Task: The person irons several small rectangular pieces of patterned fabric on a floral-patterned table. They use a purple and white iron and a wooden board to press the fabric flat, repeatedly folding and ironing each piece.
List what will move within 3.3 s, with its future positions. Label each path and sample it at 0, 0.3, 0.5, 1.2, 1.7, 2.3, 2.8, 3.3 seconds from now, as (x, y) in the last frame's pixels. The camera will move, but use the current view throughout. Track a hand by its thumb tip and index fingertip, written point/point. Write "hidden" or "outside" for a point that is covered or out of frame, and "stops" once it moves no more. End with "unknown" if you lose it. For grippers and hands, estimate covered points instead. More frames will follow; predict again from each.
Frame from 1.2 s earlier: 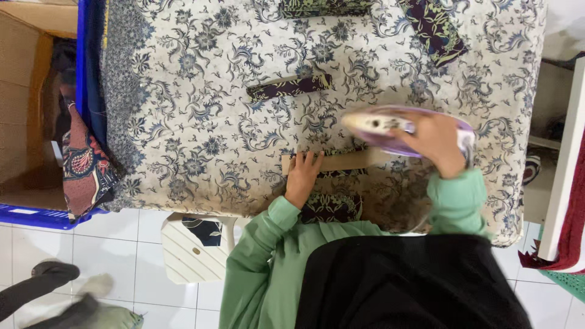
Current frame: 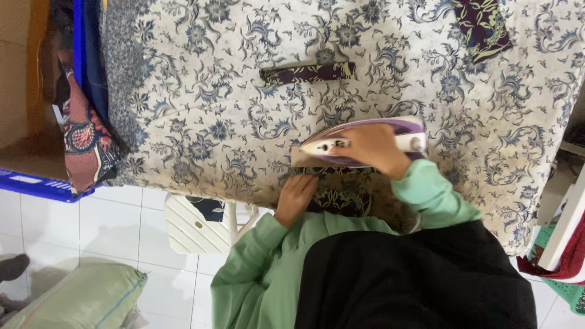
purple and white iron: (364, 144) (420, 154) (446, 174) (397, 183) (364, 177) (355, 161) (475, 124) (470, 124)
flat tan wooden strip: (327, 160) (343, 157) (343, 155) (355, 154) (354, 152) (345, 146) stops
left hand: (313, 188)/(317, 178) (329, 173)/(334, 165) (326, 166)/(333, 160) (318, 167)/(316, 157) (300, 157)/(300, 156) (280, 141)/(279, 137) (420, 287)/(432, 290) unknown
right hand: (332, 154)/(344, 140) (394, 150)/(410, 140) (430, 168)/(441, 155) (367, 186)/(379, 167) (333, 181)/(353, 169) (346, 162)/(347, 153) (539, 139)/(531, 95) (514, 144)/(513, 134)

